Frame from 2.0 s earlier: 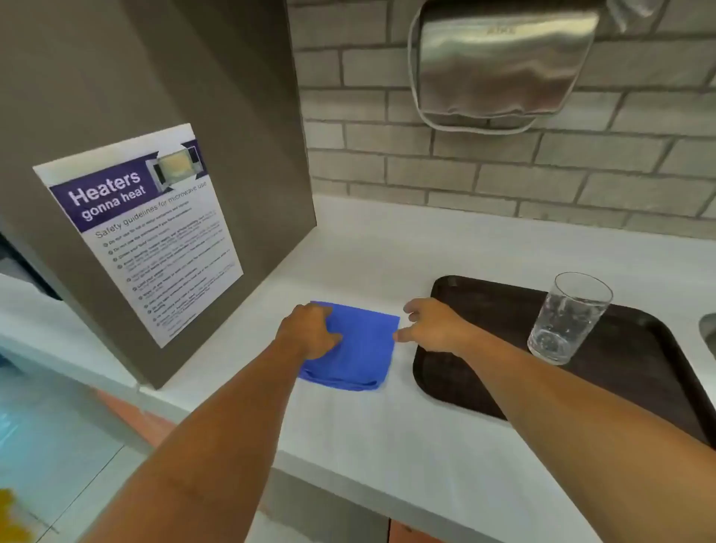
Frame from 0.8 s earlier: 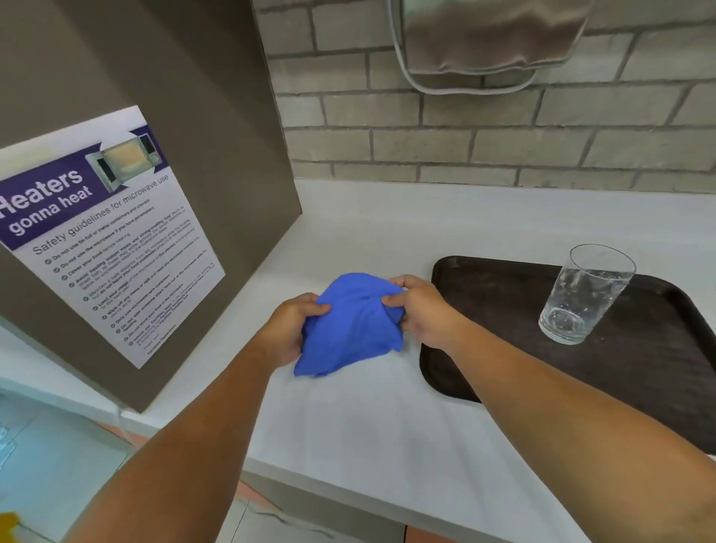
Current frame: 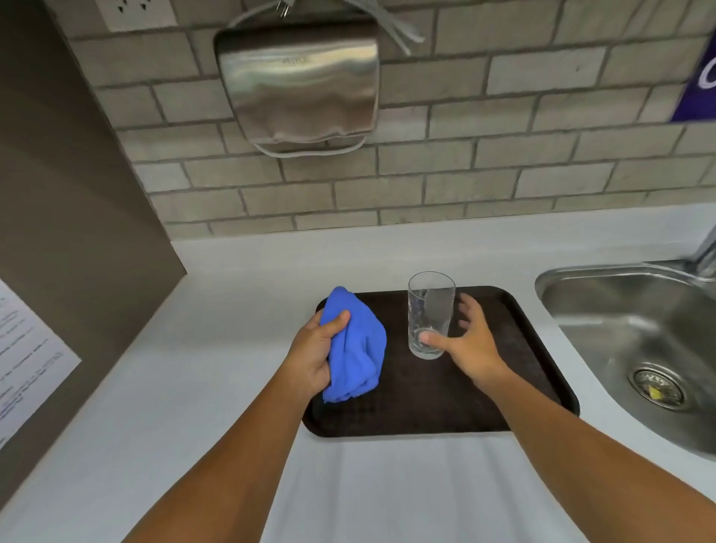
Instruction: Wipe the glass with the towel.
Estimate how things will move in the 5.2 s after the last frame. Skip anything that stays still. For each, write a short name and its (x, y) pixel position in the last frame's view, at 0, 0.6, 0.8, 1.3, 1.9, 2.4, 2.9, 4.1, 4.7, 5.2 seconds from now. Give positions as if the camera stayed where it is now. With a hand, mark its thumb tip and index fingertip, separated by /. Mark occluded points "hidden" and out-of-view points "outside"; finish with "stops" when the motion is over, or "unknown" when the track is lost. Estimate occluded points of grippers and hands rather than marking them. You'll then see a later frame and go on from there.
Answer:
blue towel: (354, 345) (370, 304) (389, 262) (407, 249) (423, 278) (415, 280) (414, 291) (425, 284) (396, 304) (410, 297)
clear drinking glass: (430, 316) (425, 296) (431, 268) (438, 247) (444, 263) (452, 268) (451, 269) (443, 279) (427, 274) (427, 277)
left hand: (348, 313)/(350, 309) (366, 269)/(363, 270) (394, 229)/(394, 226) (409, 208)/(381, 181) (437, 230)/(399, 190) (412, 218)/(405, 209) (401, 222)/(417, 235) (430, 235)/(423, 209) (376, 241)/(395, 253) (390, 239)/(405, 236)
right hand: (420, 337)/(456, 298) (412, 301)/(425, 289) (420, 264)/(422, 262) (439, 233)/(411, 243) (450, 240)/(418, 260) (468, 243)/(419, 257) (475, 243)/(422, 258) (449, 256)/(407, 273) (452, 254)/(414, 277) (433, 260)/(417, 277)

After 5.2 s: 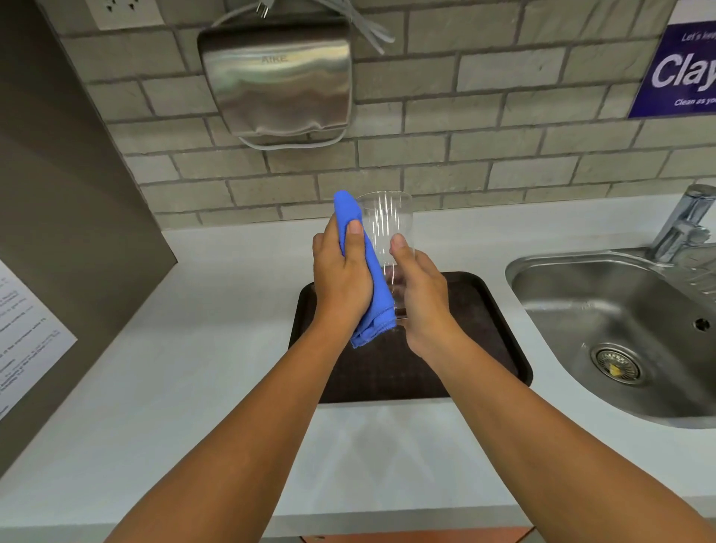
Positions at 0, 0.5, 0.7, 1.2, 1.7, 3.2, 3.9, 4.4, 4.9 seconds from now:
blue towel: (368, 270) (360, 286) (378, 261) (366, 276) (383, 266) (381, 270) (362, 282) (367, 275) (384, 261)
left hand: (353, 220)/(366, 218) (355, 230)/(367, 239) (370, 215)/(369, 202) (350, 224)/(366, 236) (383, 226)/(365, 192) (376, 225)/(378, 210) (350, 224)/(365, 228) (347, 223)/(342, 207) (386, 219)/(375, 182)
right hand: (391, 239)/(381, 256) (407, 236)/(371, 254) (404, 233)/(374, 253) (410, 234)/(389, 258) (392, 242)/(374, 257) (399, 241)/(373, 257) (405, 240)/(365, 253) (384, 243)/(373, 259) (396, 229)/(364, 245)

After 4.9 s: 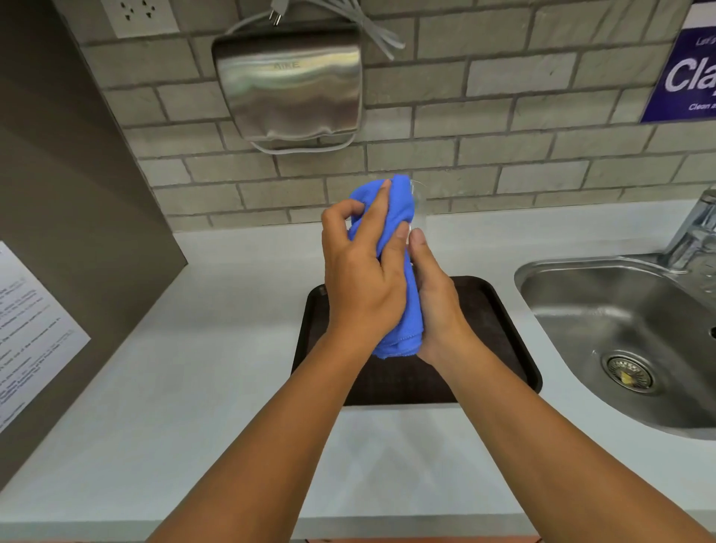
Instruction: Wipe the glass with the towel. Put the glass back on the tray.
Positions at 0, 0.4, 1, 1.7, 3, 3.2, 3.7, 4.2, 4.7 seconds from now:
blue towel: (394, 265) (394, 274) (373, 288) (360, 299) (329, 327) (315, 339) (309, 344) (311, 343) (317, 339)
clear drinking glass: (408, 253) (410, 253) (394, 255) (396, 261) (400, 288) (400, 302) stops
left hand: (397, 224)/(385, 187) (394, 231)/(385, 199) (346, 232)/(368, 238) (361, 240)/(379, 251) (317, 285)/(328, 289) (303, 298)/(313, 299) (295, 305)/(306, 307) (298, 303)/(308, 306) (310, 302)/(317, 301)
right hand: (406, 234)/(374, 249) (411, 236)/(378, 254) (414, 236)/(388, 258) (413, 238)/(371, 257) (385, 303)/(397, 276) (383, 321)/(399, 290) (385, 324)/(405, 290) (385, 326)/(406, 293) (380, 352)/(382, 346)

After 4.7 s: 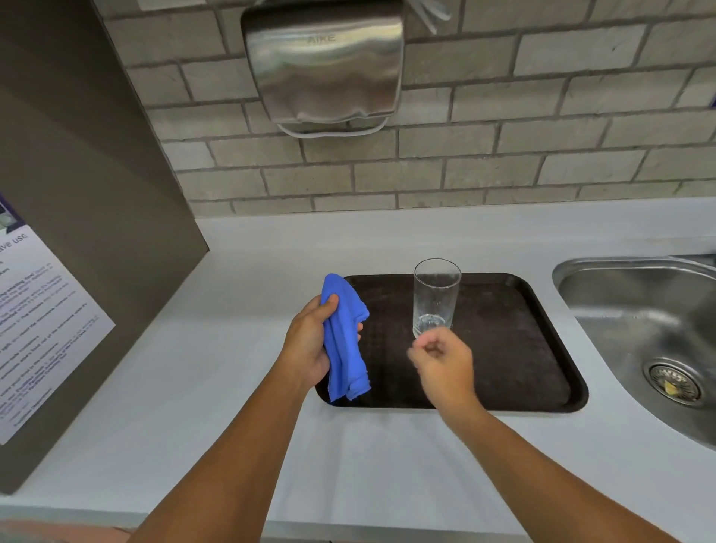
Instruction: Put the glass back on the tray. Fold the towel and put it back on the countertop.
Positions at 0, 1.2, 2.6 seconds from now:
blue towel: (346, 337) (231, 397) (261, 380)
left hand: (340, 297)/(346, 296) (197, 400)/(205, 379) (258, 355)/(248, 329)
right hand: (412, 353)/(416, 347) (271, 385)/(280, 372) (271, 373)/(284, 331)

